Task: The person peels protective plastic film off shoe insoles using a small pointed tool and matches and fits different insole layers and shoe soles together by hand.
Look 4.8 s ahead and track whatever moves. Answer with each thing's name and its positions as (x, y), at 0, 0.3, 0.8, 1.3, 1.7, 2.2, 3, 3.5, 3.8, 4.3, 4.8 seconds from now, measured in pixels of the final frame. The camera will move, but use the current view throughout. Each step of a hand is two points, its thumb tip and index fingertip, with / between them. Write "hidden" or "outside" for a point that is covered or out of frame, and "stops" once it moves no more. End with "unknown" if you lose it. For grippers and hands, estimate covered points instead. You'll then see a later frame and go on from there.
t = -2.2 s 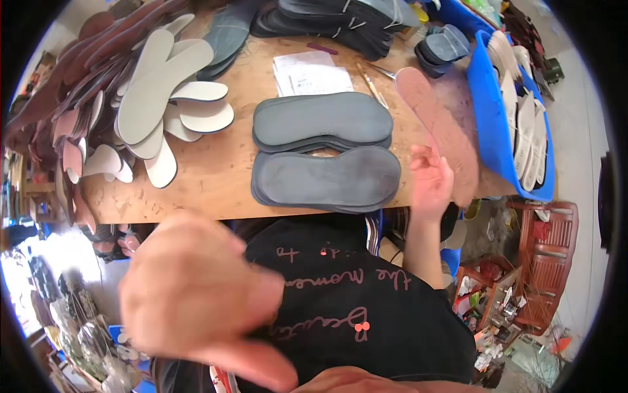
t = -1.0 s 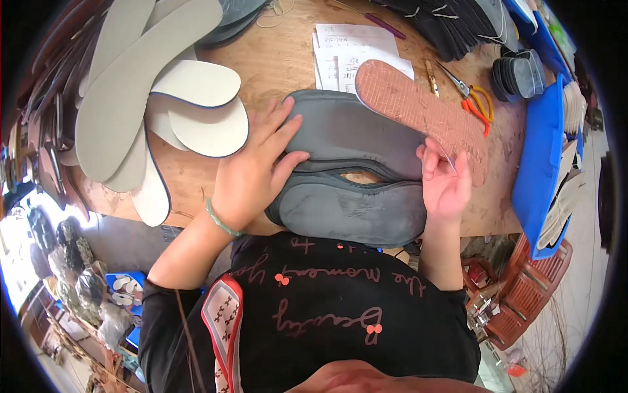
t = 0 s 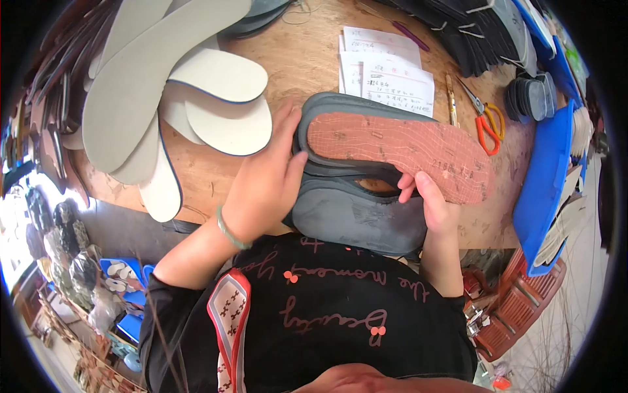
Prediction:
pink-backed white insole: (402, 149) (430, 153) (434, 157) (431, 156) (417, 155) (468, 181) (462, 241) hidden hidden hidden hidden
grey insole cover sheet: (343, 106) (343, 106) (343, 106) (343, 106) (414, 149) (477, 181) (474, 249) (477, 223) (468, 240) (466, 253) (466, 267)
left hand: (299, 156)/(300, 110) (357, 170)/(387, 119) (364, 156)/(399, 122) (362, 156)/(396, 124) (361, 156)/(393, 129) (388, 191)/(435, 151) (425, 257)/(434, 216) (447, 207)/(458, 196) (461, 238)/(466, 200) (469, 236)/(467, 215) (460, 250)/(463, 231)
right hand: (418, 174)/(413, 162) (415, 174)/(409, 168) (464, 180)/(486, 161) (457, 179)/(477, 158) (470, 179)/(483, 162) (483, 203)/(483, 169) (483, 254)/(488, 222) (483, 238)/(527, 204) (488, 212)/(491, 199) (497, 218)/(495, 211) (500, 221)/(503, 210)

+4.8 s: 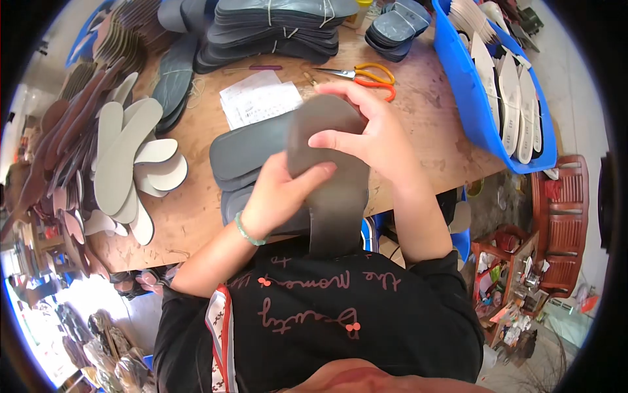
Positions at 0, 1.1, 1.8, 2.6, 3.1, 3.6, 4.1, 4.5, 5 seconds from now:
pink-backed white insole: (123, 155) (123, 155) (126, 151) (132, 149) (240, 65) (310, 189) (295, 139) stops
grey insole cover sheet: (332, 175) (399, 118) (426, 123) (427, 131) stops
left hand: (331, 170)/(334, 158) (293, 189)/(289, 144) (106, 210)/(90, 190) (122, 214)/(104, 184) (115, 215)/(86, 192) (249, 198)/(246, 185) (217, 168)/(211, 177) (212, 168)/(210, 175) (241, 163)/(229, 122)
right hand: (316, 119)/(323, 112) (394, 111)/(389, 101) (408, 127)/(417, 111) (139, 195)/(102, 177) (216, 98)/(206, 36) (312, 189)/(306, 161) (278, 139)/(276, 129) (277, 144)/(286, 123) (264, 145)/(269, 131)

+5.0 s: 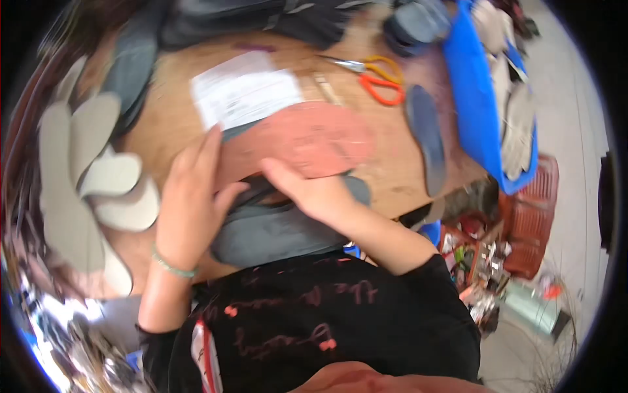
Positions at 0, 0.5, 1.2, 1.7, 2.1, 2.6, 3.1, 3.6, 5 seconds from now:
pink-backed white insole: (294, 144) (308, 140) (303, 139) (310, 133) (300, 157) (266, 92) (153, 79) (336, 211) hidden
grey insole cover sheet: (240, 130) (240, 130) (268, 156) (285, 117) (290, 119) (274, 90) (249, 42) (312, 129) (287, 176)
grey insole cover sheet: hidden hidden hidden hidden hidden (303, 128) (209, 159) stops
left hand: (235, 187)/(217, 132) (243, 180)/(239, 133) (245, 178)/(241, 134) (246, 184)/(221, 144) (245, 196)/(221, 166) (231, 171)/(212, 133) (210, 208)/(144, 179) (300, 253)/(293, 188) (302, 214)/(297, 175)
right hand: (270, 168)/(271, 143) (342, 150)/(370, 108) (336, 147)/(353, 112) (382, 152)/(362, 122) (358, 147)/(346, 122) (372, 132)/(329, 121) (346, 179)/(372, 108) (338, 236)/(330, 181) (376, 269)/(353, 256)

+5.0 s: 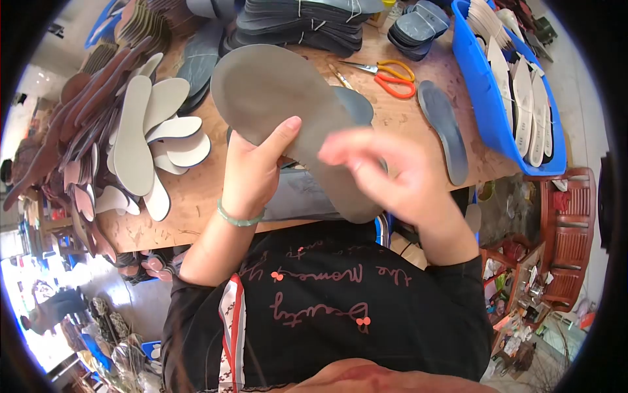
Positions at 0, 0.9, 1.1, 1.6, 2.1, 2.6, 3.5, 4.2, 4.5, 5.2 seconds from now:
pink-backed white insole: (132, 136) (132, 136) (132, 136) (132, 136) (132, 136) (132, 136) (132, 136) (139, 134) (139, 122) (315, 193)
grey insole cover sheet: (299, 123) (343, 149) (337, 142) (362, 144) (449, 117) (441, 117) (443, 124) stops
left hand: (293, 118)/(295, 102) (333, 130)/(335, 124) (313, 104)/(324, 110) (361, 140)/(354, 128) (383, 160)/(362, 103) (204, 279)/(120, 165) (177, 151)/(172, 116) (133, 162)/(121, 148) (139, 144)/(125, 134) (286, 182)/(287, 147)
right hand: (356, 171)/(331, 151) (360, 92)/(360, 63) (345, 152)/(343, 132) (387, 153)/(381, 155) (470, 123)/(470, 122) (424, 124)/(438, 106) (354, 124)/(363, 100) (351, 139)/(354, 113) (326, 152)/(329, 124) (318, 148)/(307, 121)

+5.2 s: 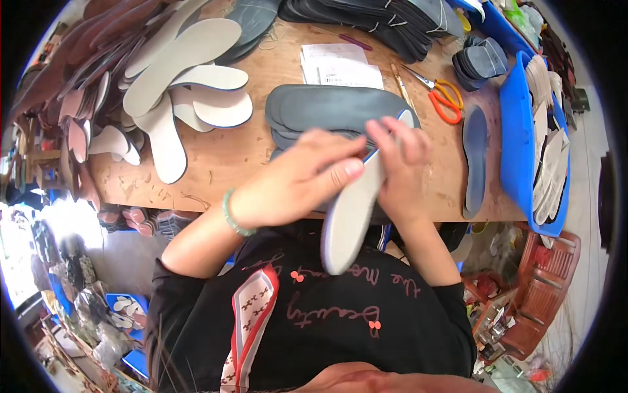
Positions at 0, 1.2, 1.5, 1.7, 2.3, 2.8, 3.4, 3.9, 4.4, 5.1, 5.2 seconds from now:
pink-backed white insole: (361, 196) (367, 110) (376, 108) (373, 105) (367, 117) (368, 103) (409, 121) (431, 158) (422, 217) hidden hidden
grey insole cover sheet: (343, 106) (343, 106) (348, 109) (351, 110) (361, 116) (368, 102) (405, 105) (435, 155) (438, 249) (396, 236) (379, 235)
grey insole cover sheet: hidden hidden hidden hidden hidden hidden hidden hidden (423, 244) (428, 183) (410, 185)
left hand: (354, 185)/(357, 144) (283, 118)/(276, 80) (304, 117)/(319, 80) (312, 122)/(322, 82) (317, 125)/(331, 87) (318, 124)/(324, 85) (367, 151)/(352, 68) (405, 205)/(405, 179) (420, 230)/(429, 180) (402, 192)/(424, 178) (382, 184)/(413, 184)
right hand: (375, 151)/(378, 121) (318, 102)/(321, 107) (320, 108)/(324, 100) (398, 115)/(402, 99) (407, 132)/(425, 116) (448, 141)/(453, 131) (469, 134)/(453, 106) (444, 200)/(440, 162) (468, 277)/(462, 242) (434, 220)/(432, 215) (409, 215)/(410, 209)

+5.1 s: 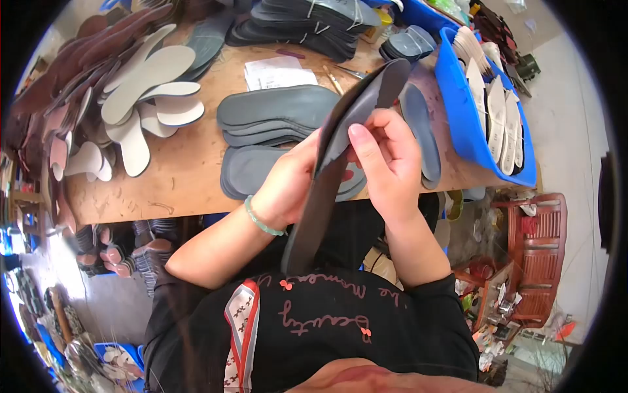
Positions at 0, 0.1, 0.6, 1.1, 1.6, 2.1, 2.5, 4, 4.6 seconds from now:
pink-backed white insole: (145, 81) (145, 81) (145, 81) (145, 81) (145, 81) (145, 81) (145, 81) (314, 154) (330, 124)
grey insole cover sheet: (329, 162) (315, 166) (250, 143) (168, 168) (255, 147) (294, 152) (310, 134) (425, 121) (425, 121)
grey insole cover sheet: (353, 123) (338, 130) (461, 139) (276, 38) (241, 100) stops
left hand: (326, 129)/(350, 122) (303, 121)/(339, 126) (232, 130)/(237, 116) (161, 160)/(152, 140) (247, 136)/(248, 121) (292, 137)/(300, 122) (309, 99)/(312, 96) (232, 146)/(252, 121) (234, 128)/(234, 102)
right hand: (355, 130)/(355, 131) (334, 139)/(336, 138) (509, 138)/(493, 112) (297, 61)/(306, 27) (295, 119)/(305, 93) (298, 94)/(303, 86) (328, 83)/(333, 76) (324, 152)/(293, 122) (310, 115)/(313, 101)

